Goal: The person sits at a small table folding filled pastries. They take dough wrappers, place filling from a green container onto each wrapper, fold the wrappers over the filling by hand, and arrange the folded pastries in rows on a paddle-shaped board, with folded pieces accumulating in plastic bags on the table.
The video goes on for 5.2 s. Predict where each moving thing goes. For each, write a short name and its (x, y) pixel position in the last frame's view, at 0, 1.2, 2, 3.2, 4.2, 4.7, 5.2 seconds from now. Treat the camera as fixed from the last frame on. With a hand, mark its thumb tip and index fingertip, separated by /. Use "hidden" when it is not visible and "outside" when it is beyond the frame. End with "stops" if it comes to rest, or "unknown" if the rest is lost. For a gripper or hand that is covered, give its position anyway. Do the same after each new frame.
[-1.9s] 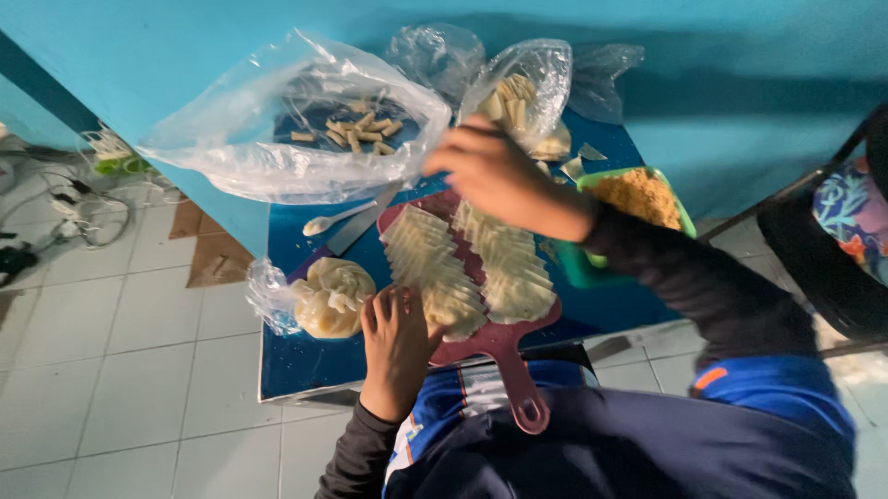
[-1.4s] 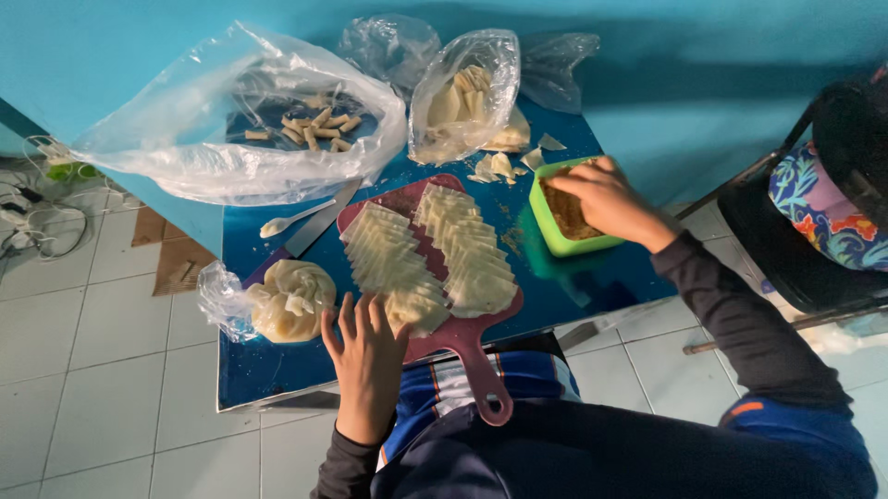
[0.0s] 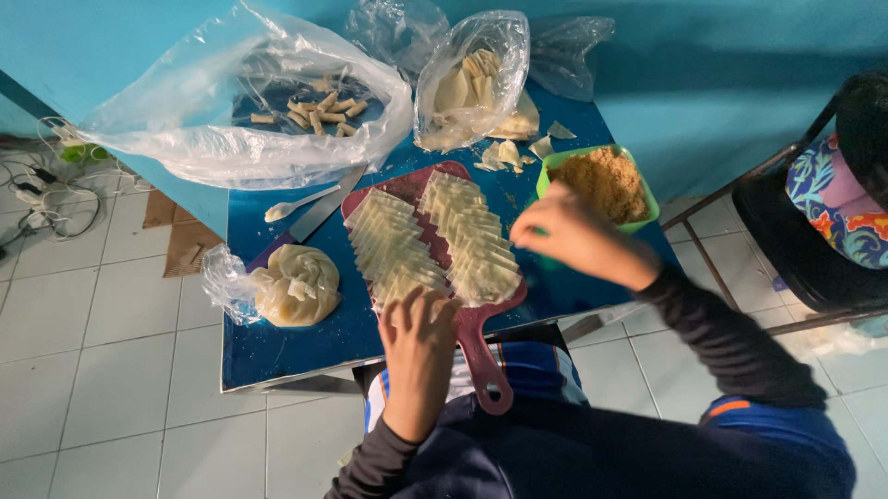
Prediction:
thin pale dough wrapper: (426, 301) (426, 301) (426, 301) (409, 309) (414, 309) (425, 304) (432, 305)
left hand: (453, 323)/(450, 298) (480, 312)/(465, 279) (424, 316)/(414, 286) (430, 322)/(394, 299) (419, 314)/(391, 319) (406, 313)/(397, 309) (422, 312)/(418, 304)
right hand: (522, 241)/(522, 240) (562, 225)/(557, 217) (587, 202)/(590, 204) (427, 317)/(427, 301) (434, 304)/(427, 298) (461, 291)/(451, 286) (455, 303)/(459, 292)

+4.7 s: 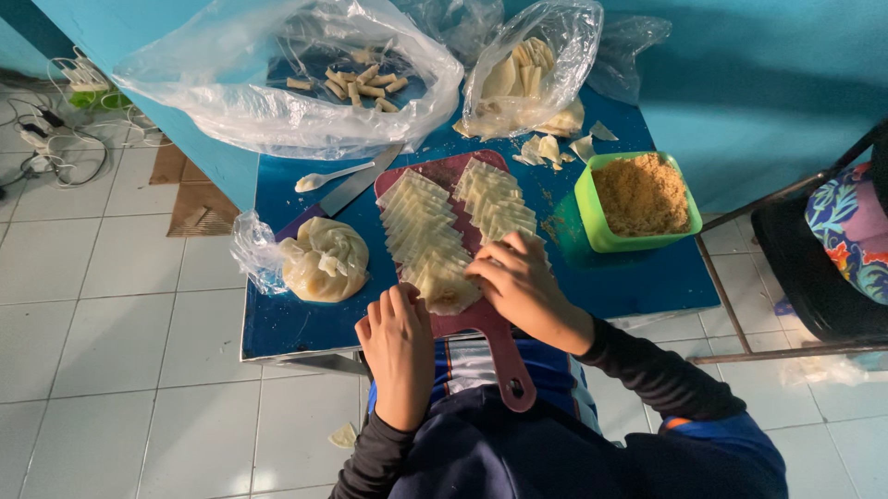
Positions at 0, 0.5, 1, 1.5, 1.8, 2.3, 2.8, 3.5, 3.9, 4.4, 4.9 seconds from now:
left hand: (421, 299)/(412, 295) (438, 300)/(435, 292) (439, 298)/(432, 289) (439, 295)/(431, 288) (439, 299)/(429, 289) (437, 298)/(429, 291) (438, 305)/(427, 291) (430, 299)/(426, 293) (433, 296)/(429, 285) (429, 308)/(434, 291) (435, 294)/(430, 281)
right hand: (478, 283)/(469, 277) (470, 295)/(477, 284) (469, 294)/(472, 280) (466, 302)/(460, 291) (467, 304)/(452, 290) (478, 305)/(453, 290) (472, 315)/(447, 297) (453, 316)/(449, 293) (449, 295)/(451, 280) (458, 308)/(449, 289) (451, 292)/(451, 277)

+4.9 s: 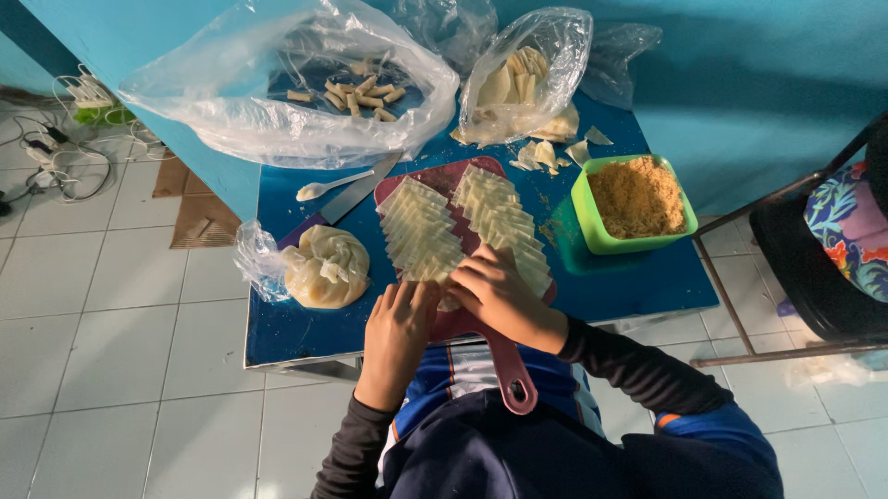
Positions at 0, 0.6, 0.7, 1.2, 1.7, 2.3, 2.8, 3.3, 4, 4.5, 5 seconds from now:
thin pale dough wrapper: (445, 298) (444, 297) (444, 295) (443, 293) (441, 289) (435, 271) (465, 265) hidden hidden hidden hidden
left hand: (436, 300)/(431, 287) (430, 301)/(432, 280) (432, 300)/(433, 283) (430, 295)/(429, 282) (429, 294)/(427, 275) (425, 285)/(407, 248) (428, 288)/(392, 243) (429, 293)/(411, 255) (480, 298)/(465, 281) (483, 293)/(473, 282) (497, 298)/(492, 283)
right hand: (452, 297)/(452, 283) (454, 300)/(451, 283) (454, 297)/(451, 281) (454, 292)/(454, 279) (451, 287)/(448, 277) (458, 283)/(448, 266) (461, 253)/(463, 248) (503, 206)/(500, 199) (533, 282)/(540, 270) (526, 292)/(535, 280) (516, 294)/(522, 278)

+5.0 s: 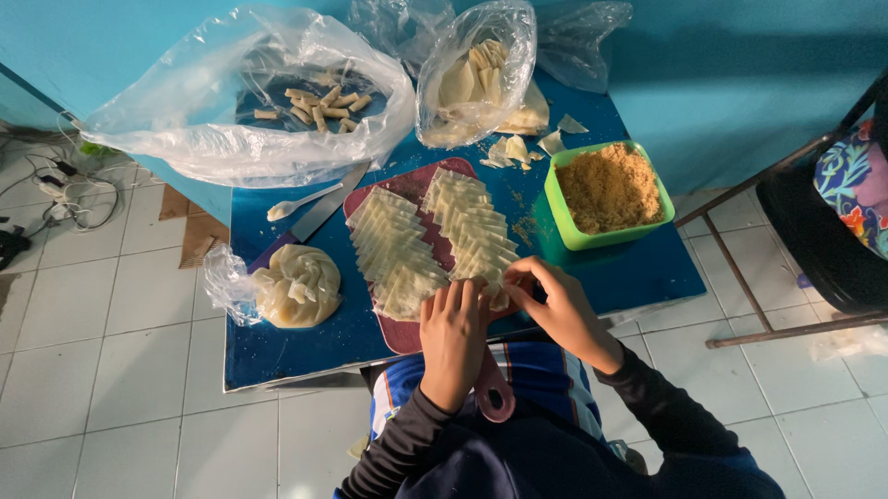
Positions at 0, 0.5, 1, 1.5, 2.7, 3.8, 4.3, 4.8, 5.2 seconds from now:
thin pale dough wrapper: (497, 294) (497, 300) (488, 299) (492, 298) (490, 292) (487, 287) (490, 287) (487, 277) (480, 259)
left hand: (486, 298)/(479, 284) (488, 305)/(483, 290) (485, 313)/(480, 295) (477, 322)/(482, 294) (479, 304)/(484, 283) (474, 298)/(475, 281) (478, 289)/(479, 271) (473, 287)/(474, 262) (464, 287)/(462, 253)
right hand: (505, 292)/(509, 275) (508, 301)/(510, 283) (504, 314)/(495, 299) (515, 311)/(493, 293) (505, 305)/(499, 289) (506, 295)/(497, 279) (501, 288)/(498, 273) (509, 277)/(500, 264) (509, 272)/(481, 245)

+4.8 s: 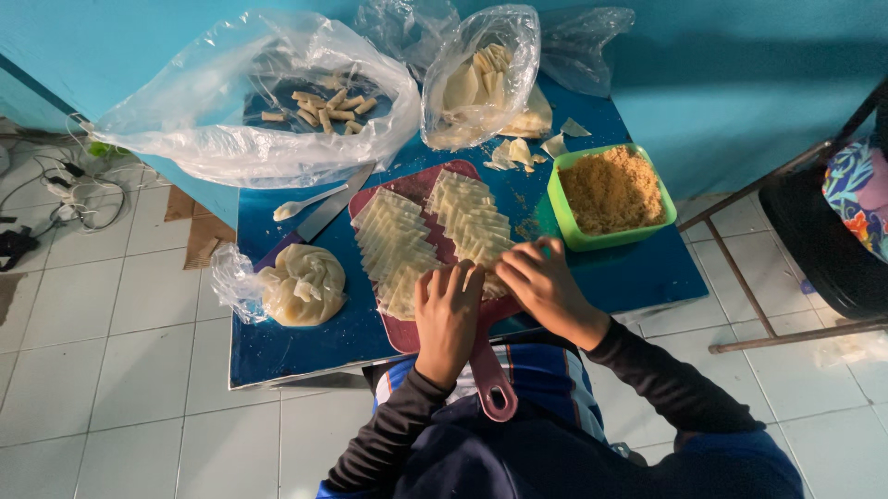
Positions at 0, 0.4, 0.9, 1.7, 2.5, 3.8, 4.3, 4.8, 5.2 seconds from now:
thin pale dough wrapper: (490, 279) (483, 261) (482, 231) (255, 117) stops
left hand: (475, 288)/(476, 264) (467, 289)/(465, 254) (484, 309)/(483, 283) (508, 291)/(508, 269) (490, 303)/(492, 277) (489, 320)/(493, 289) (488, 319)/(496, 289) (439, 322)/(444, 296) (405, 328)/(406, 307)
right hand: (512, 279)/(503, 266) (512, 274)/(484, 247) (491, 244)/(488, 231) (607, 192)/(608, 186) (595, 201)/(597, 198) (494, 285)/(488, 279) (522, 261)/(518, 258) (599, 221)/(597, 214) (606, 203)/(608, 203)

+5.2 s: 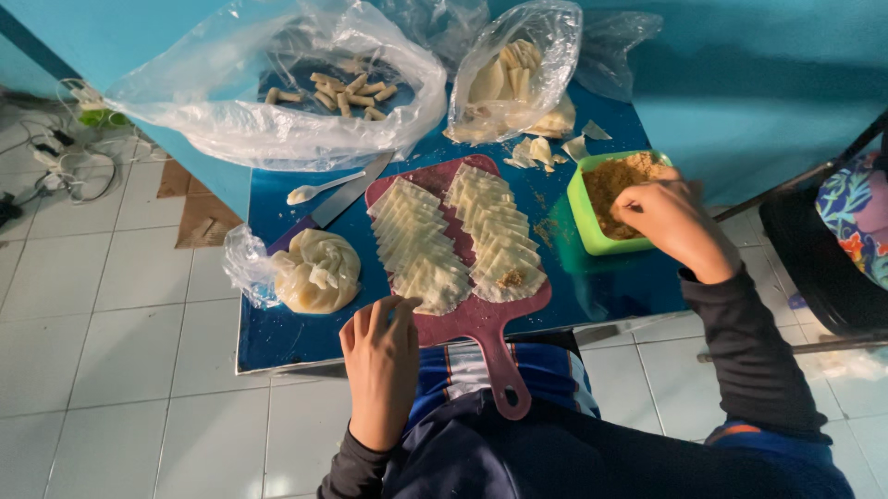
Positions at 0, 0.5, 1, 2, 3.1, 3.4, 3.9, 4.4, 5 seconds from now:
left hand: (411, 321)/(413, 301) (422, 310)/(404, 290) (431, 307)/(407, 289) (431, 303)/(414, 288) (438, 296)/(433, 280) (439, 300)/(436, 281) (439, 305)/(439, 294) (440, 305)/(438, 291) (442, 301)/(433, 285)
right hand: (616, 209)/(617, 209) (465, 256)/(468, 257) (445, 299)/(442, 286) (449, 289)/(443, 278) (454, 294)/(451, 277) (456, 291)/(453, 277) (472, 276)/(468, 267) (470, 290)/(473, 278) (459, 291)/(457, 279)

